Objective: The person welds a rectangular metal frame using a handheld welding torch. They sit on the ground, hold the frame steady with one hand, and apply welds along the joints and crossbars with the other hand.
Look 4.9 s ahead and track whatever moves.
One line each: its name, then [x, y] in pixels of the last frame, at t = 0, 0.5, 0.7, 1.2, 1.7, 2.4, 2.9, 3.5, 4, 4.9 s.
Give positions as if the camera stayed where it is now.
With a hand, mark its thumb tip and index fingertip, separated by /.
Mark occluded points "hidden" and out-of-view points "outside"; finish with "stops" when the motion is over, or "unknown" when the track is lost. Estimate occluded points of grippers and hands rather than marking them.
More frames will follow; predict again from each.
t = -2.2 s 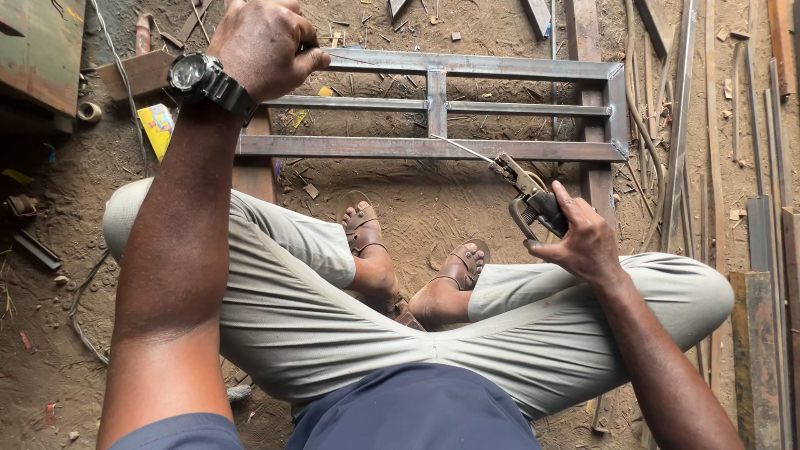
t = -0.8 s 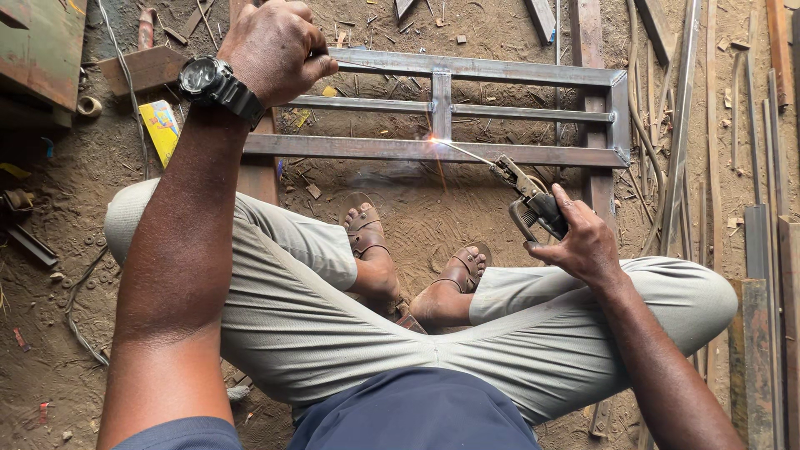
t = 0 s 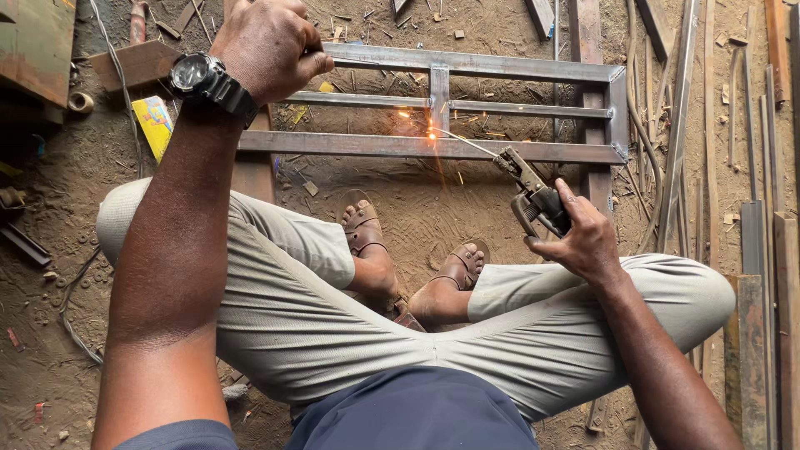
welding electrode holder with rod: [535, 194] [532, 196] [532, 197] [531, 196] [534, 195] [532, 197] [533, 194] [532, 196] [532, 196] [570, 184]
right hand: [530, 242]/[561, 177] [527, 246]/[558, 182] [527, 245]/[557, 181] [527, 244]/[556, 182] [529, 244]/[560, 180] [528, 244]/[558, 181] [527, 242]/[563, 181] [527, 243]/[559, 181] [528, 242]/[561, 180] [556, 221]/[578, 187]

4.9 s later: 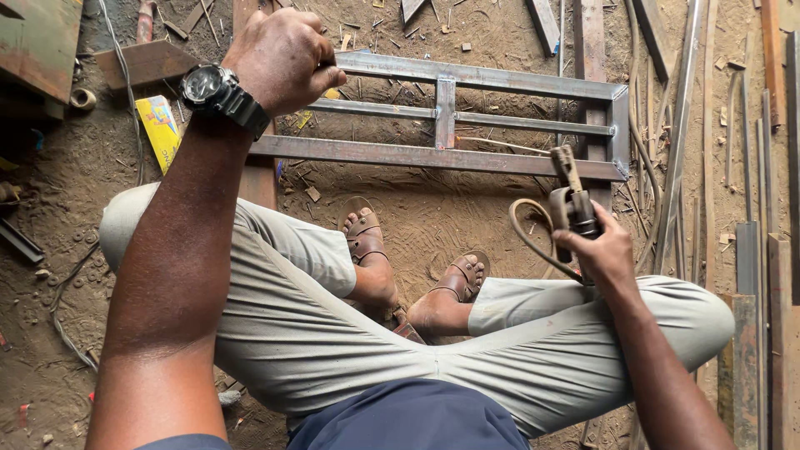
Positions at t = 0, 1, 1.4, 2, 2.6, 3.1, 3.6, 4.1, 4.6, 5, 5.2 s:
welding electrode holder with rod: [574, 200] [536, 211] stops
right hand: [559, 236]/[582, 204] [530, 257]/[561, 202] stops

